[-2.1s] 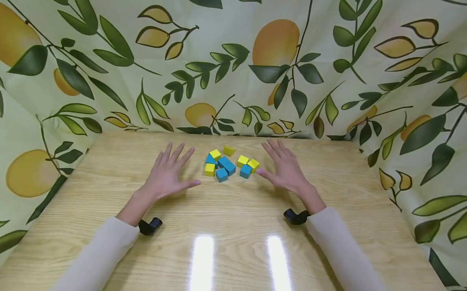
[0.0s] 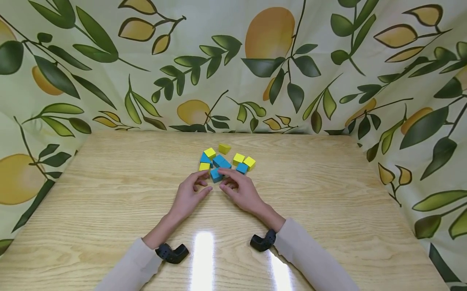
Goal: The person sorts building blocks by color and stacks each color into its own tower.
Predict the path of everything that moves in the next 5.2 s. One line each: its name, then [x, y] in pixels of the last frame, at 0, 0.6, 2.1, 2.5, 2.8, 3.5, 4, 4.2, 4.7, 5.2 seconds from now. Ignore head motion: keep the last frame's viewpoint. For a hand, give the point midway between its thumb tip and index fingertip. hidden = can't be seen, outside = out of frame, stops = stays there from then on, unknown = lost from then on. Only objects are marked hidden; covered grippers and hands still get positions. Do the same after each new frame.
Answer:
blue cube: [216, 175] [213, 180] [196, 185] [187, 185] stops
left hand: [211, 180] [210, 181] [193, 188] [185, 187] stops
right hand: [220, 179] [219, 184] [200, 186] [191, 186] [190, 186] [190, 185] [190, 186] [190, 185] [198, 179] [224, 176]

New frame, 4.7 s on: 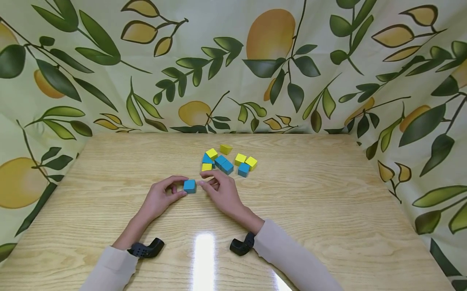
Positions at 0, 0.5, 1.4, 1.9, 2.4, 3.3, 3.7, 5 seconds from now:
blue cube: [244, 170] [244, 170] [244, 170] [242, 170] [242, 171] [230, 176] [216, 180] [200, 186]
right hand: [201, 179] [226, 176] [249, 172] [246, 171] [246, 171] [234, 175] [221, 180] [203, 186]

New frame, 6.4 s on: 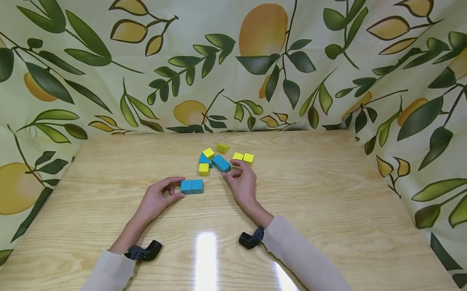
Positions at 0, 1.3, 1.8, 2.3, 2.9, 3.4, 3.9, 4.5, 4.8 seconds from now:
blue cube: [225, 167] [217, 166] [199, 171] [187, 177] [184, 181] stops
right hand: [228, 168] [219, 167] [203, 173] [191, 178] [187, 182] stops

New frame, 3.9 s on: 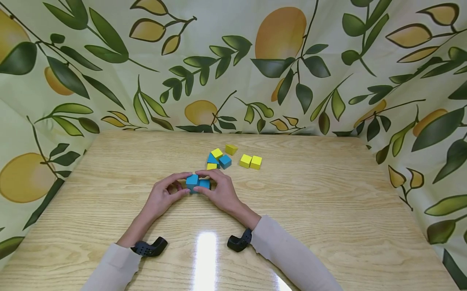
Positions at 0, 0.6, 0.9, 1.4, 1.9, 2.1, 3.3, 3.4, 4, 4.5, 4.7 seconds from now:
blue cube: [225, 161] [225, 161] [225, 161] [225, 161] [225, 162] [224, 164] [226, 169] [226, 168] [228, 168] [218, 173] [212, 175]
right hand: [196, 182] [196, 182] [196, 182] [213, 168] [229, 160] [227, 162] [228, 170] [230, 171] [229, 169] [218, 173] [212, 176]

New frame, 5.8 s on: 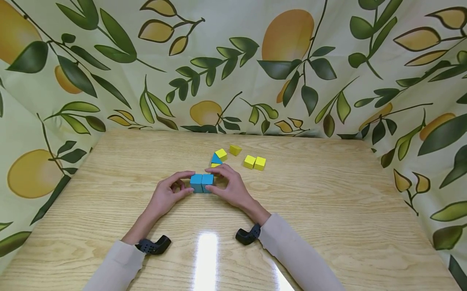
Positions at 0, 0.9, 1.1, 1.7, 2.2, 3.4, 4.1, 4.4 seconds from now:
blue triangular block: [216, 159] [216, 159] [217, 162] [223, 164] [237, 173] [232, 170] [202, 175] [202, 176]
right hand: [207, 180] [221, 164] [220, 163] [223, 165] [233, 174] [235, 171] [204, 175] [203, 175]

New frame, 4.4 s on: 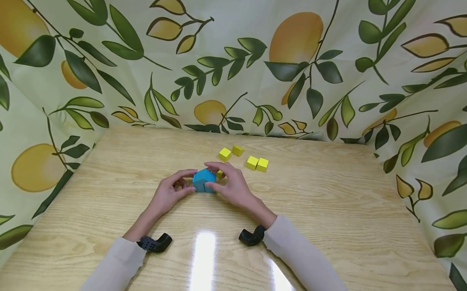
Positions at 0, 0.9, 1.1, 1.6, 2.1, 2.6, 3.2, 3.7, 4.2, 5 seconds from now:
yellow cube: [263, 164] [263, 164] [263, 164] [263, 164] [263, 164] [263, 164] [263, 165] [262, 170] [258, 180] [253, 187]
left hand: [196, 181] [196, 180] [195, 178] [191, 171] [243, 187] [260, 180] [260, 181] [256, 180] [255, 182] [251, 189]
right hand: [206, 175] [206, 175] [209, 175] [237, 170] [275, 169] [275, 165] [267, 163] [265, 171] [261, 181] [256, 189]

